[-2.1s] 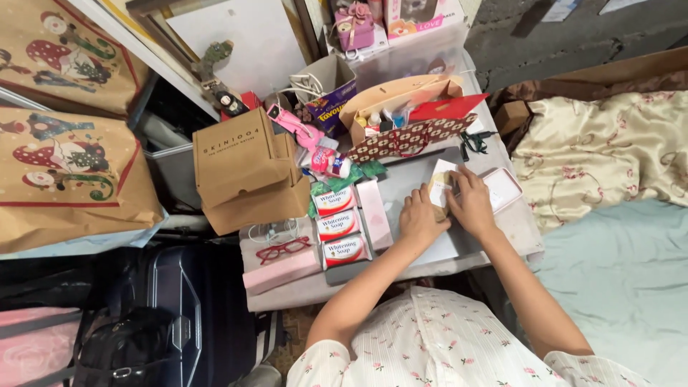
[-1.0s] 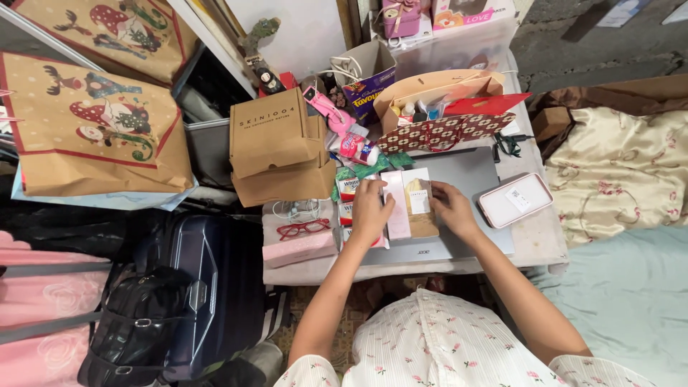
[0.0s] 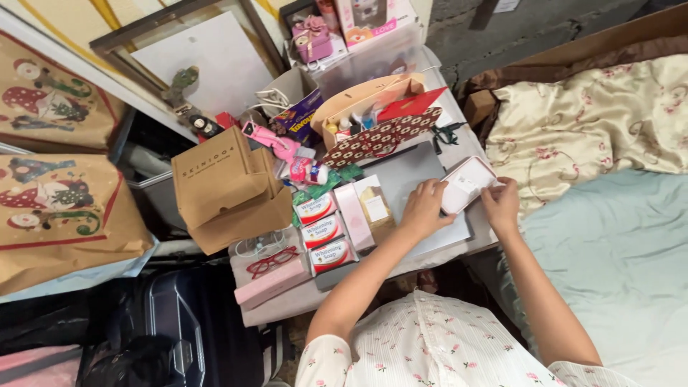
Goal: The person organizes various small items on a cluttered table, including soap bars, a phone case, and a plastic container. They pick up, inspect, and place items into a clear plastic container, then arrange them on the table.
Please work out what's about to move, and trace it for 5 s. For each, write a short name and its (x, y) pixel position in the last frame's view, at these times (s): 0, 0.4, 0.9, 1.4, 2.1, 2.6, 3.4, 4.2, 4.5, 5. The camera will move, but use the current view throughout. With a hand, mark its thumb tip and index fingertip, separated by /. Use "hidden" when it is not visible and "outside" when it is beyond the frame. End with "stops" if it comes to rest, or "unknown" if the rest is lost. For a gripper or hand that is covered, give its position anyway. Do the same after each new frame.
pink phone case: (466, 185) (469, 179) (432, 187) (413, 197) (402, 203) stops
green sachet: (346, 173) (346, 173) (346, 173) (346, 173) (346, 173) (346, 173) (343, 190) (434, 174) (439, 173) (426, 170)
left hand: (454, 215)/(447, 184) (463, 210)/(452, 182) (410, 196)/(428, 197) (412, 218)/(432, 222) (323, 203)/(324, 194) (335, 209)/(338, 196) (339, 199)/(334, 188) (412, 220)/(416, 211) (441, 230)/(446, 210) (435, 222)/(434, 202)
right hand: (486, 189)/(499, 179) (482, 183)/(498, 171) (436, 188)/(431, 175) (417, 196)/(411, 184) (370, 188)/(362, 182) (349, 190)/(349, 183) (348, 228)/(341, 219) (442, 165)/(439, 162) (445, 165)/(447, 156) (430, 161)/(432, 153)

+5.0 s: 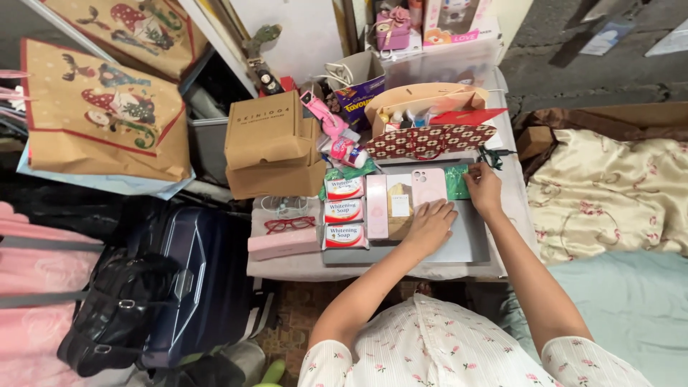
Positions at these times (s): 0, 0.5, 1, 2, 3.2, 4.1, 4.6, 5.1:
green sachet: (359, 169) (359, 169) (361, 169) (447, 176) stops
green sachet: (328, 184) (328, 184) (328, 184) (328, 184) (328, 184) hidden hidden (402, 184)
left hand: (451, 232)/(457, 213) (445, 219)/(451, 209) (359, 181)/(358, 172) (431, 214)/(441, 198) (433, 195)/(435, 182) (335, 172)/(336, 168) (330, 160)/(334, 158) (397, 171)/(396, 164)
right hand: (465, 174)/(470, 167) (468, 174)/(473, 165) (426, 177)/(428, 167) (455, 178)/(462, 175) (458, 170)/(463, 166) (412, 185)/(413, 180) (412, 186)/(413, 180) (414, 175)/(413, 170)

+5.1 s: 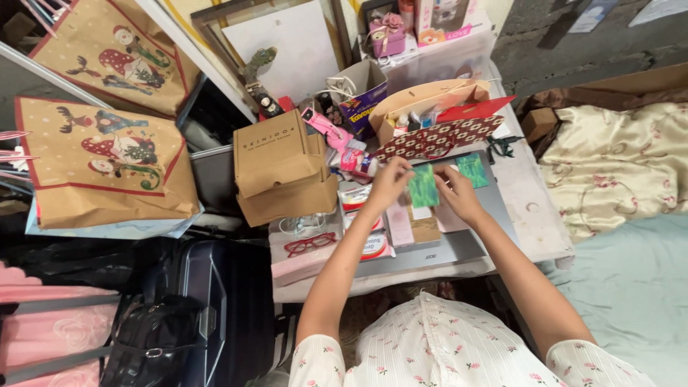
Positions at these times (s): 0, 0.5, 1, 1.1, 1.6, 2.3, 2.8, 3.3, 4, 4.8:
green sachet: (423, 186) (474, 178) (468, 171) stops
pink cotton pads pack: (357, 162) (357, 162) (357, 162) (357, 162) (357, 162) (355, 163) (355, 162) (380, 160) (484, 189) (521, 194)
left hand: (414, 174)/(411, 167) (468, 197)/(462, 180) (482, 223)/(480, 201) (479, 222)/(477, 201) (390, 182)/(390, 174) (371, 166)/(350, 156) (366, 174)/(346, 156) (395, 191)/(377, 161) (468, 170)/(464, 163) (516, 221)/(527, 203)
right hand: (433, 176)/(430, 170) (482, 177)/(489, 166) (473, 164)/(477, 159) (470, 166)/(476, 161) (465, 167)/(466, 163) (440, 184)/(438, 179) (422, 184)/(421, 177) (415, 169)/(405, 162) (499, 198)/(500, 197) (533, 200)/(547, 194)

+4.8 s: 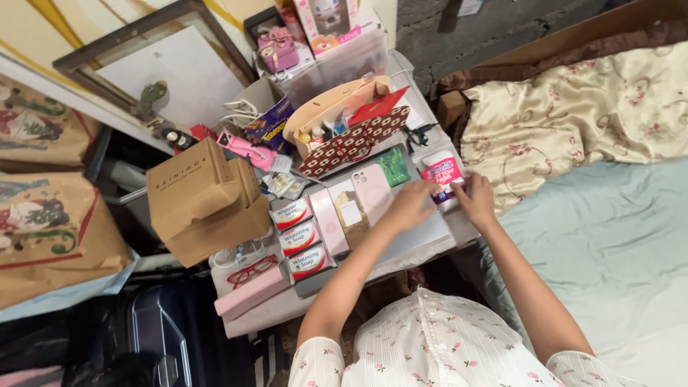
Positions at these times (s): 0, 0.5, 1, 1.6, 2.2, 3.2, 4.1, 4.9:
small clear plastic packet: (281, 163) (281, 163) (281, 163) (279, 167) (271, 165) (389, 196) (404, 195) (403, 197)
left hand: (436, 206)/(442, 188) (388, 191)/(387, 169) (294, 200)/(287, 189) (292, 186)/(289, 177) (284, 183)/(274, 166) (370, 197)/(370, 189) (405, 227)/(410, 213) (289, 196)/(286, 186)
right hand: (451, 182)/(464, 173) (422, 180)/(426, 161) (364, 193)/(361, 178) (335, 201)/(330, 191) (334, 201)/(331, 191) (396, 198)/(398, 190) (411, 205)/(415, 191) (357, 206)/(352, 200)

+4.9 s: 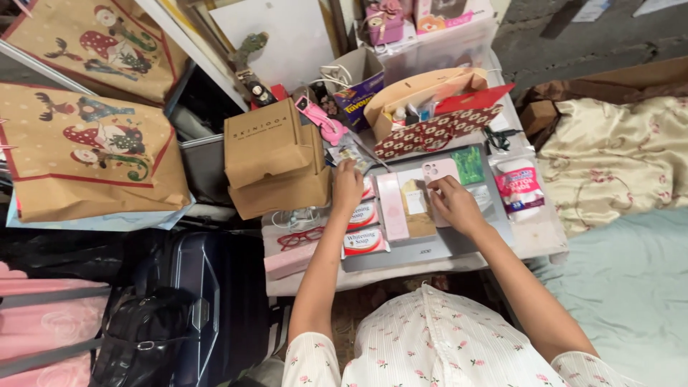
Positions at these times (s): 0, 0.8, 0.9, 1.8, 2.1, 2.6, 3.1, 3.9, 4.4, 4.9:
small clear plastic packet: hidden hidden hidden (390, 155) (442, 163) (464, 188) (478, 195) (481, 201) (475, 199) (475, 199)
left hand: (358, 172)/(357, 162) (362, 161)/(350, 147) (362, 160)/(349, 146) (386, 168)/(393, 145) (440, 186)/(454, 162) (457, 186)/(464, 172) (473, 195)/(476, 185) (473, 198)/(476, 191) (427, 169)/(428, 168) (368, 160)/(368, 157)
right hand: (433, 196)/(429, 189) (420, 178)/(418, 173) (420, 178)/(416, 172) (408, 182)/(415, 160) (434, 188)/(446, 159) (463, 199)/(467, 191) (489, 201)/(491, 197) (486, 207)/(491, 200) (484, 204)/(480, 201) (472, 203)/(468, 197)

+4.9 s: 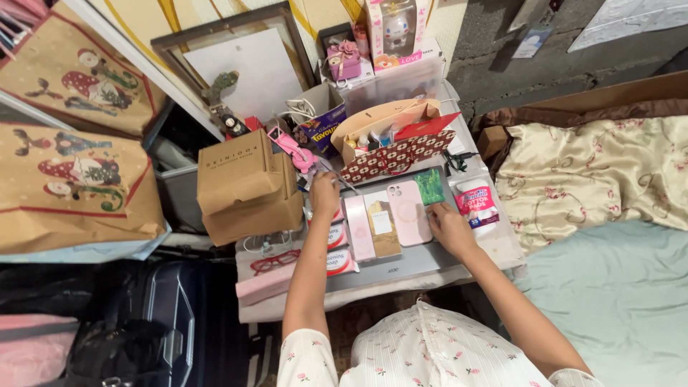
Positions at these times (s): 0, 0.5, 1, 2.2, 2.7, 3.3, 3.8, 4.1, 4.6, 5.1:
thin white stick: (344, 182) (344, 182) (315, 173) (357, 205) (370, 216) (356, 206) (355, 208) (357, 210) (343, 199) (294, 220)
left hand: (336, 182)/(337, 179) (336, 179)/(340, 170) (319, 167)/(323, 161) (338, 208)/(333, 197) (365, 211)/(359, 202) (356, 215)/(349, 209) (351, 207)/(349, 202) (349, 202)/(347, 203) (275, 202)/(278, 202) (212, 251)/(213, 260)
right hand: (432, 219)/(428, 213) (427, 221)/(426, 214) (421, 214)/(419, 206) (376, 220)/(375, 213) (382, 229)/(383, 224) (358, 232)/(362, 230) (350, 229)/(364, 221) (361, 228)/(369, 223) (351, 220)/(356, 213) (309, 241)/(311, 232)

